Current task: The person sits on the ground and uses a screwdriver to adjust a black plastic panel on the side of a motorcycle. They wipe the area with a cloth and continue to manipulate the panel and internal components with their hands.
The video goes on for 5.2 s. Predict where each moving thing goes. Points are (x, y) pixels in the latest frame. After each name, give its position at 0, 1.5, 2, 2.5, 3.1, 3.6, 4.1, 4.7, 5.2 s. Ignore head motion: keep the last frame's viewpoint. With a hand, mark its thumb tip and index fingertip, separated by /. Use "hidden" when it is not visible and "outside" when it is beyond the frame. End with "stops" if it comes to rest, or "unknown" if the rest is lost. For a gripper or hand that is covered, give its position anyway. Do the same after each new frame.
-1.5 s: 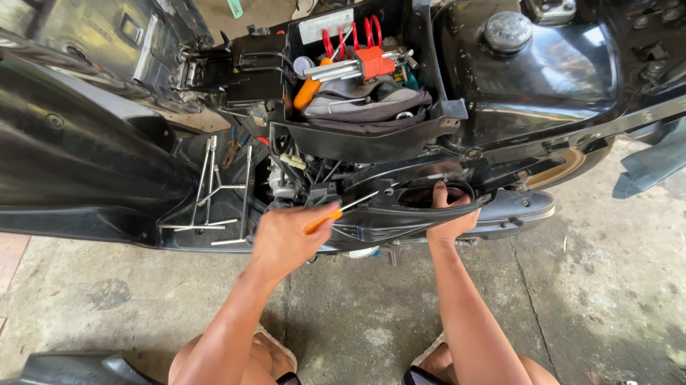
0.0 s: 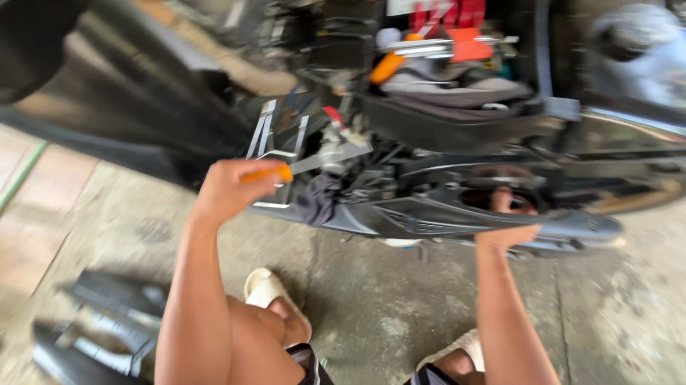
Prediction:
orange-handled screwdriver: (283, 172) (257, 190) stops
dark grey cloth: (318, 199) (385, 200) (407, 187) (488, 196) (479, 192) (486, 201) (478, 197) (472, 203) (486, 198)
black plastic side panel: (439, 219) (448, 217) (465, 223) (440, 218) (441, 216) (438, 214) (433, 219) (431, 222) (429, 213)
left hand: (279, 179)/(279, 167) (364, 203)/(357, 195) (402, 180)/(392, 160) (491, 227)/(485, 205) (501, 208)/(469, 190) (505, 215)/(497, 203) (496, 194)/(465, 182) (501, 219)/(494, 195) (511, 221)/(504, 195)
right hand: (500, 189)/(517, 196) (494, 186)/(516, 193) (513, 192)/(538, 191) (501, 191)/(536, 183) (502, 187)/(524, 180) (508, 184)/(537, 178) (509, 185)/(521, 180) (507, 189)/(511, 188) (508, 188)/(520, 185)

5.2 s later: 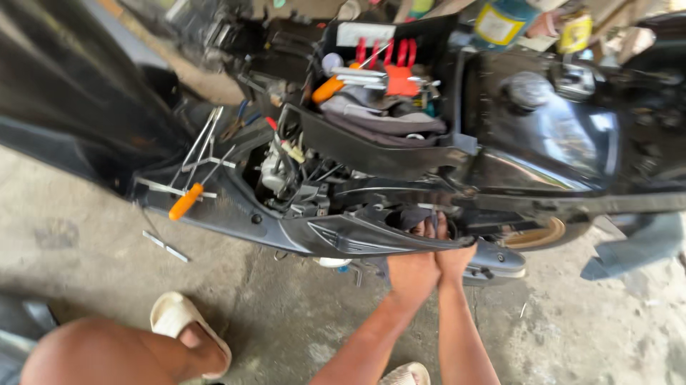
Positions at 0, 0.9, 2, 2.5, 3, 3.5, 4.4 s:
dark grey cloth: (416, 220) (423, 221) (428, 219) (429, 219) (422, 220) (422, 221) (396, 277)
left hand: (439, 244)/(433, 220) (445, 227)/(414, 209) (454, 235)/(430, 212) (454, 227)/(438, 214) (434, 245)/(421, 222) (433, 231)/(405, 212) (407, 294)/(400, 286)

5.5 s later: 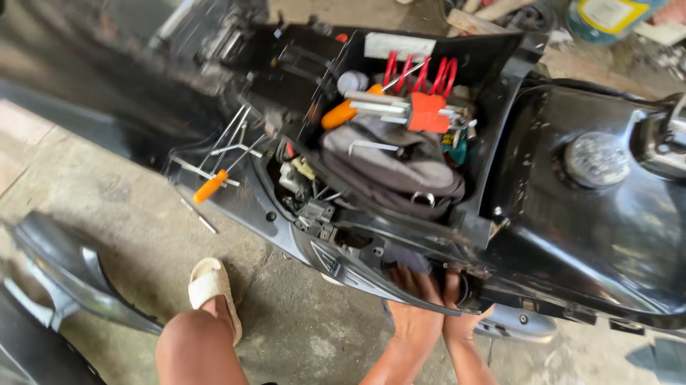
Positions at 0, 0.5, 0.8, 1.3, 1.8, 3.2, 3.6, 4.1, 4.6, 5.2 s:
dark grey cloth: (407, 260) (413, 261) (416, 259) (429, 277) (441, 334) (437, 265) (458, 279) (451, 258) (452, 262) (462, 275)
black plastic side panel: (368, 278) (372, 292) (370, 283) (368, 280) (376, 283) stops
left hand: (435, 278)/(415, 257) (437, 293)/(433, 275) (437, 290)/(432, 280) (449, 299)/(450, 276) (430, 314)/(432, 307) (450, 297)/(445, 286) (452, 295)/(465, 277) (448, 288)/(453, 279) (442, 280)/(444, 272) (453, 289)/(460, 278)
right hand: (451, 269)/(457, 268) (450, 272)/(464, 265) (455, 272)/(468, 264) (454, 280)/(473, 267) (486, 281)/(491, 268) (476, 287)/(487, 269) (479, 290)/(497, 266) (482, 290)/(503, 267) (495, 279)/(501, 262) (492, 279)/(503, 259)

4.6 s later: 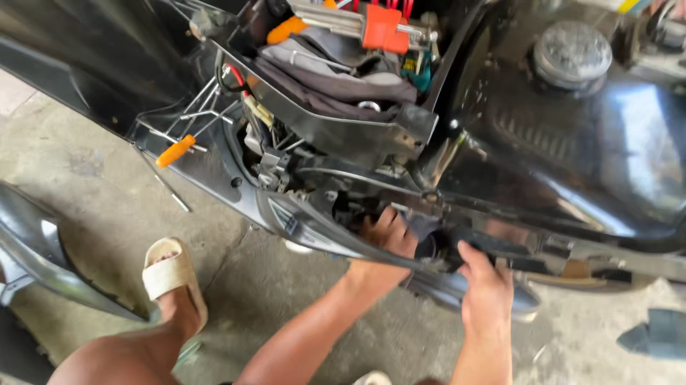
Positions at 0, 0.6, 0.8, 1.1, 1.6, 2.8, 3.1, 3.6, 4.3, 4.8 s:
dark grey cloth: (420, 228) (428, 237) (435, 230) (429, 227) (423, 254) (410, 345) (381, 296) (354, 290) (349, 280) (353, 282)
left hand: (409, 248)/(410, 238) (418, 253)/(425, 240) (414, 259)/(435, 236) (416, 257)/(436, 225) (423, 286)/(430, 275) (415, 336)/(403, 351) (373, 308)/(377, 286) (356, 294)/(363, 285) (348, 280)/(356, 281) (351, 282)/(352, 286)
right hand: (467, 248)/(475, 234) (463, 248)/(477, 230) (465, 249)/(477, 234) (461, 245)/(468, 233) (467, 248)/(482, 227) (468, 244)/(474, 235) (434, 262)/(444, 242) (399, 261)/(398, 249) (392, 251)/(423, 233) (409, 262)/(404, 256)

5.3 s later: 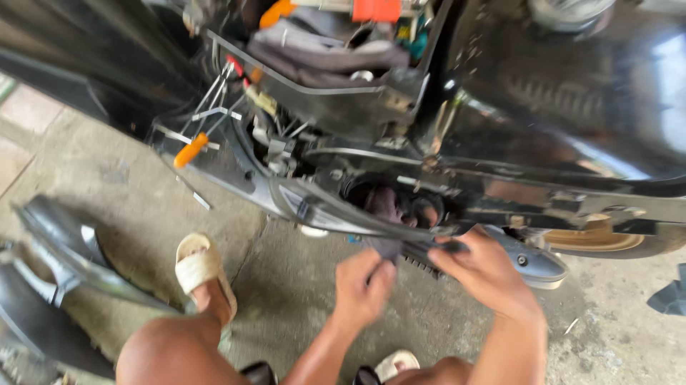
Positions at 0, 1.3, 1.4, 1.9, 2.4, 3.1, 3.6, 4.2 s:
dark grey cloth: (384, 251) (433, 237) (417, 261) (496, 249) (492, 309) (490, 284) (483, 274) (458, 187)
left hand: (390, 267)/(393, 254) (435, 269)/(445, 238) (433, 272)/(440, 243) (511, 289)/(523, 261) (531, 232)/(513, 219) (526, 215)/(514, 204) (526, 208)/(514, 203) (500, 200)/(489, 207)
right hand: (437, 253)/(446, 250) (469, 225)/(477, 211) (468, 225)/(477, 210) (462, 223)/(473, 203) (465, 218)/(479, 195) (466, 226)/(485, 195) (529, 214)/(514, 200) (528, 215)/(506, 209)

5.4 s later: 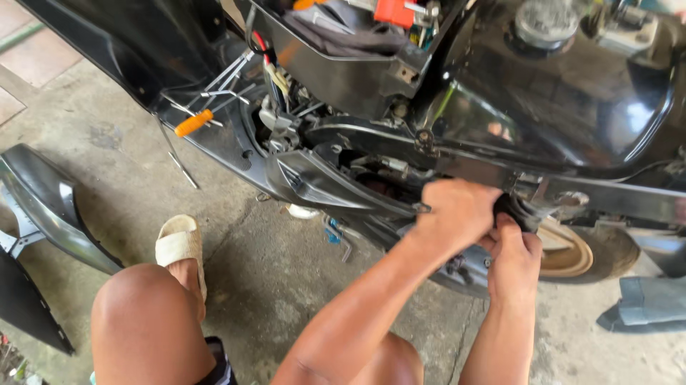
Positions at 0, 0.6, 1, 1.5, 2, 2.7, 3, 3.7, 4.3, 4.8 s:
dark grey cloth: hidden (414, 233) hidden hidden hidden (399, 250) (400, 260) (403, 288) (350, 302) (265, 252)
left hand: (493, 201)/(491, 202) (478, 205)/(473, 196) (469, 197)/(462, 189) (490, 191)/(487, 183) (472, 197)/(467, 197) (459, 226)/(461, 223) (468, 214)/(464, 217) (382, 314)/(403, 276) (330, 312)/(354, 306) (264, 283)/(295, 280)
right hand: (504, 218)/(492, 210) (509, 217)/(499, 213) (504, 218)/(489, 215) (506, 219)/(487, 214) (506, 218)/(491, 217) (498, 224)/(480, 223) (495, 223)/(477, 235) (482, 227)/(486, 196) (491, 232)/(484, 221) (490, 252)/(481, 229)

